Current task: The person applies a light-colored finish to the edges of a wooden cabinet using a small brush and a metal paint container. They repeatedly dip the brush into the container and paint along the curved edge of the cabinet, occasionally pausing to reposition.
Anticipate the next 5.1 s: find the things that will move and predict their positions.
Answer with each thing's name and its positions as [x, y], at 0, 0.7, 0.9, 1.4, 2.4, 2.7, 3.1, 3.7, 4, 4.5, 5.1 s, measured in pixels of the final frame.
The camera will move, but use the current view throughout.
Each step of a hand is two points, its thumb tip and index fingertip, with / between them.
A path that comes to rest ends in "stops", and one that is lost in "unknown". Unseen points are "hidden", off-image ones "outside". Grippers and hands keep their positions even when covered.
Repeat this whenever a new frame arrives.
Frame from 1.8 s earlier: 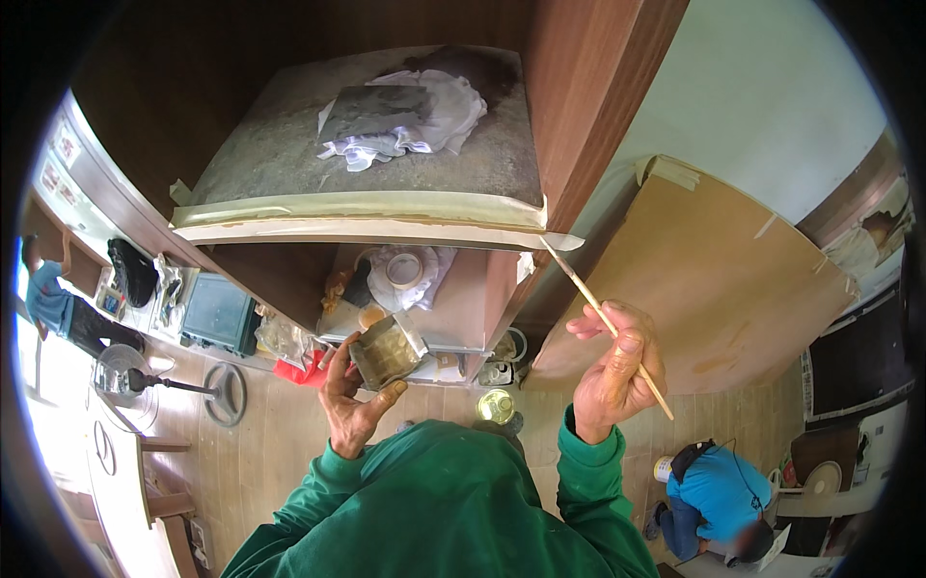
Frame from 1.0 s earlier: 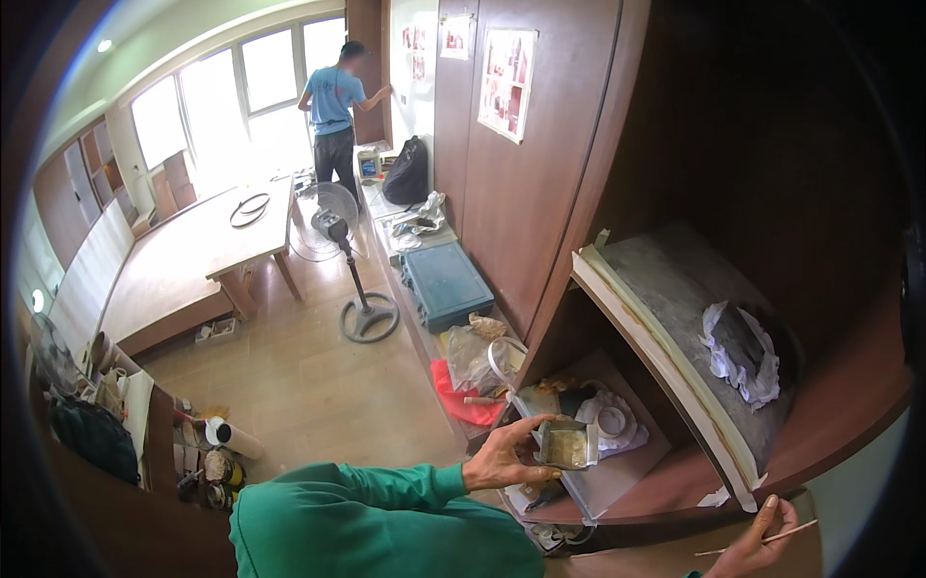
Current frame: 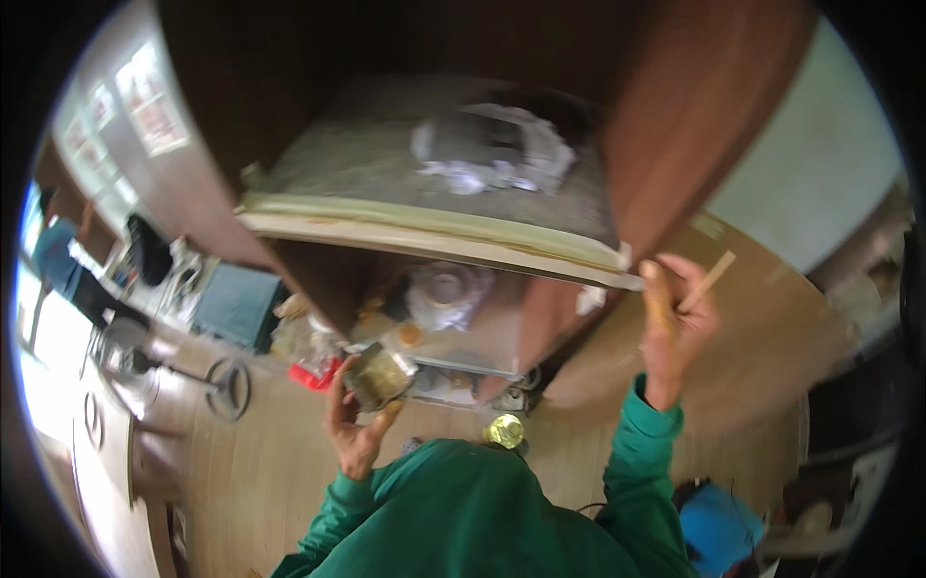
small wooden-handled paintbrush: [692, 296] [672, 314] [672, 311] [686, 338] [655, 356] [659, 372] [657, 369] [625, 408] [575, 388] [563, 377] [521, 407]
square metal paint container: [378, 376] [400, 372] [400, 370] [406, 365] [410, 372] [406, 372] [411, 371] [403, 376] [400, 373] [401, 386] [412, 434]
left hand: [401, 403]/[357, 358] [415, 403]/[374, 353] [415, 400]/[372, 350] [420, 396]/[379, 347] [423, 401]/[385, 353] [420, 401]/[381, 355] [423, 400]/[385, 353] [415, 407]/[373, 354] [408, 407]/[370, 350] [420, 414]/[363, 374] [441, 458]/[372, 436]
right hand: [649, 265]/[659, 259] [631, 282]/[648, 281] [627, 281]/[648, 281] [656, 296]/[664, 303] [649, 352]/[655, 339] [648, 363]/[655, 350] [647, 359]/[652, 347] [646, 403]/[625, 394] [584, 367]/[590, 331] [569, 367]/[546, 370] [518, 403]/[504, 406]

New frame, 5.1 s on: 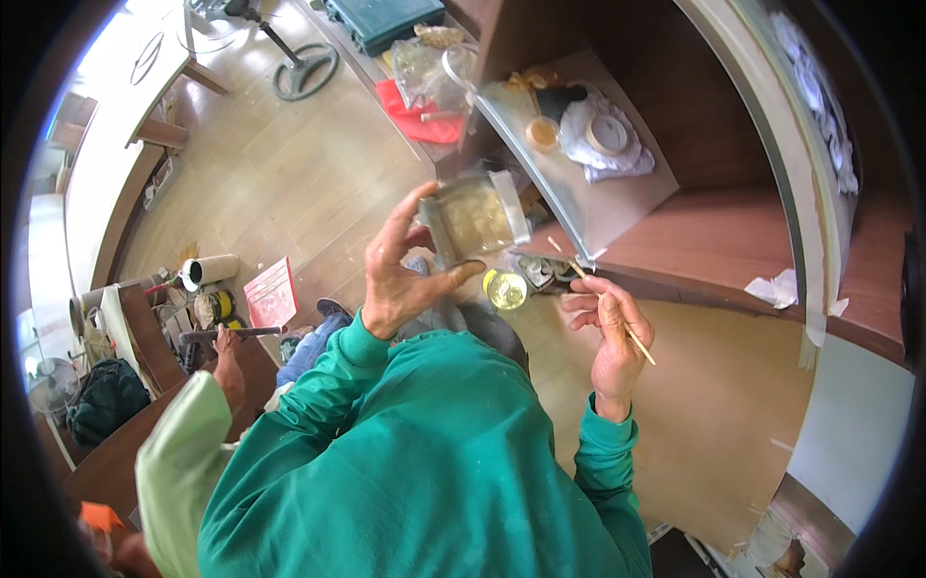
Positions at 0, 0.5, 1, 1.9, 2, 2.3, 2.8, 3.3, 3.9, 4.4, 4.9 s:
small wooden-handled paintbrush: [603, 299] [471, 250] [447, 363] [420, 495] [418, 493] [361, 448] [266, 363] [333, 350] [323, 323] [370, 313] [501, 341]
square metal paint container: [476, 217] [523, 307] [513, 416] [454, 498] [451, 497] [396, 456] [272, 380] [315, 365] [302, 331] [326, 308] [418, 305]
left hand: [477, 267]/[432, 182] [502, 361]/[470, 288] [530, 447]/[466, 437] [495, 487]/[493, 480] [488, 488]/[488, 481] [418, 473]/[420, 469] [394, 465]/[394, 461] [347, 433]/[348, 429] [287, 382]/[289, 375] [276, 336]/[261, 241] [383, 335]/[396, 245]
right hand: [608, 294]/[587, 280] [585, 251]/[543, 257] [516, 367]/[503, 377] [443, 493]/[436, 494] [439, 491]/[431, 491] [380, 440]/[375, 444] [253, 351]/[255, 359] [322, 333]/[315, 332] [323, 308]/[317, 305] [368, 296]/[355, 287] [489, 287]/[465, 270]

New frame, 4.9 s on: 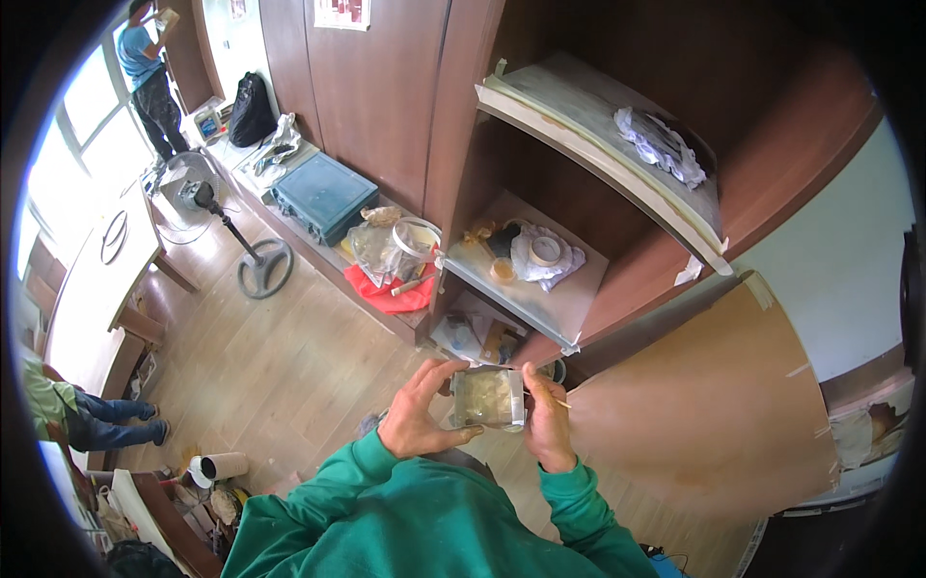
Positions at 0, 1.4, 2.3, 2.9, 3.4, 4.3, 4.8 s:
small wooden-handled paintbrush: [550, 397] [536, 276] [524, 158] [522, 154] stops
square metal paint container: [488, 397] [464, 235] [417, 308] stops
left hand: [471, 429]/[464, 359] [449, 273]/[442, 202] [422, 337]/[392, 295] stops
right hand: [528, 367]/[506, 366] [534, 273]/[522, 266] [519, 158]/[503, 144] [516, 153]/[500, 139] stops

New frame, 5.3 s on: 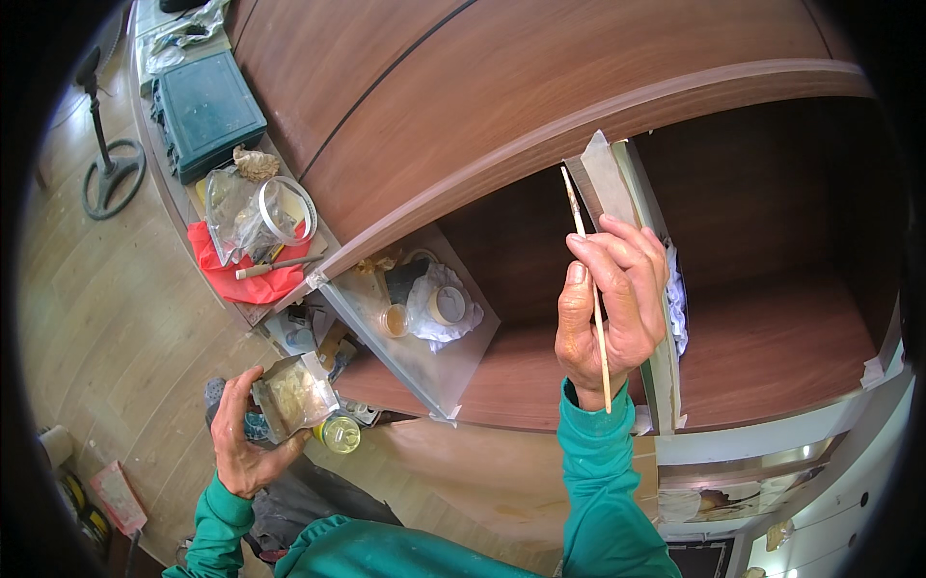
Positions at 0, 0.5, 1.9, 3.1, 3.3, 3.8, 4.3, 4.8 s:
small wooden-handled paintbrush: [593, 286] hidden [598, 291] [598, 292] [600, 292] [604, 304] [605, 299] [606, 306]

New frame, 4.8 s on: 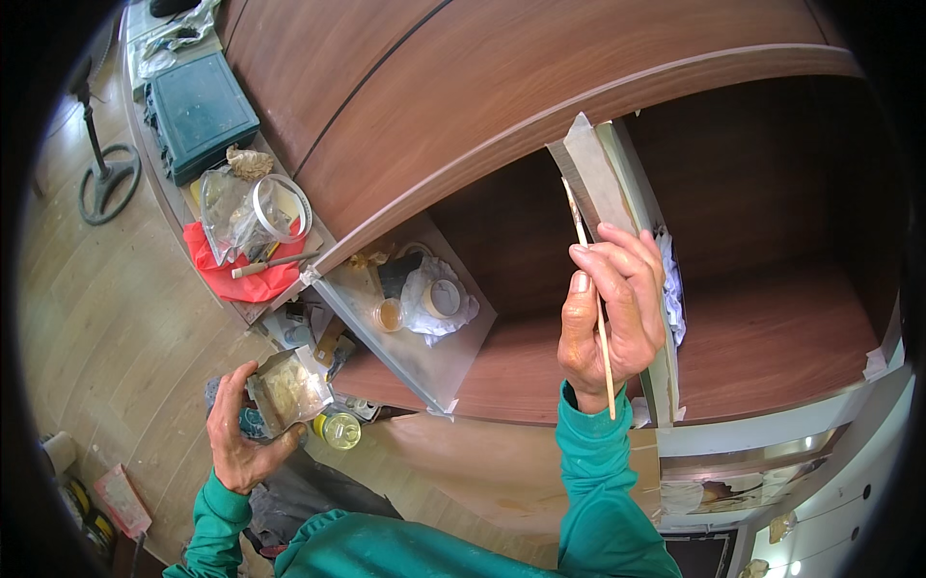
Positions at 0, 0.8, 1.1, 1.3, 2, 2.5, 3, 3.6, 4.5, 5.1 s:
small wooden-handled paintbrush: [596, 296] [597, 298] [606, 314] [589, 412] [592, 471] [579, 486] [591, 509] [619, 471] [621, 474] [620, 461]
square metal paint container: [291, 389] [292, 388] [290, 387] [299, 391] [468, 454] [448, 429] [544, 214] [670, 173] [662, 165] [663, 169]
left hand: [292, 432]/[254, 364] [292, 431]/[256, 364] [292, 428]/[256, 361] [305, 435]/[266, 363] [443, 490]/[455, 425] [422, 469]/[438, 385] [463, 302]/[596, 92] [672, 200]/[659, 142] [663, 194]/[657, 135] [661, 200]/[655, 137]
right hand: [579, 275]/[576, 249] [578, 280]/[576, 251] [591, 300]/[590, 274] [581, 401]/[580, 386] [568, 475]/[566, 468] [549, 483]/[550, 476] [587, 496]/[578, 476] [622, 463]/[623, 447] [622, 466]/[623, 452] [619, 447]/[626, 438]

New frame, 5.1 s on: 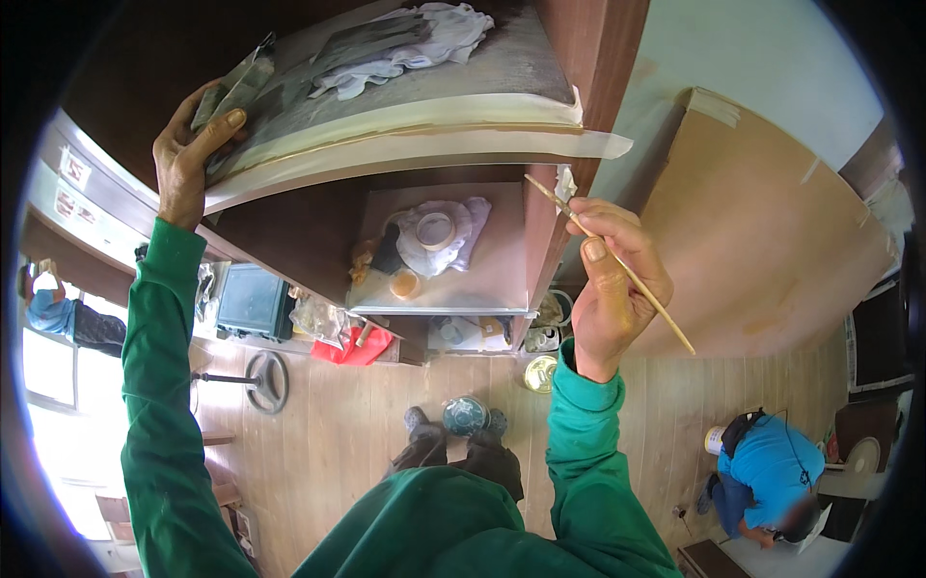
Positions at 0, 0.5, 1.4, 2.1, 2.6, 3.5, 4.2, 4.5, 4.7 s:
right hand: [585, 241]/[587, 219] [586, 234]/[588, 209] [595, 231]/[596, 207] [592, 229]/[592, 206] [603, 228]/[601, 206] [599, 236]/[596, 213] [603, 232]/[600, 209] [609, 228]/[603, 206] [612, 229]/[608, 206]

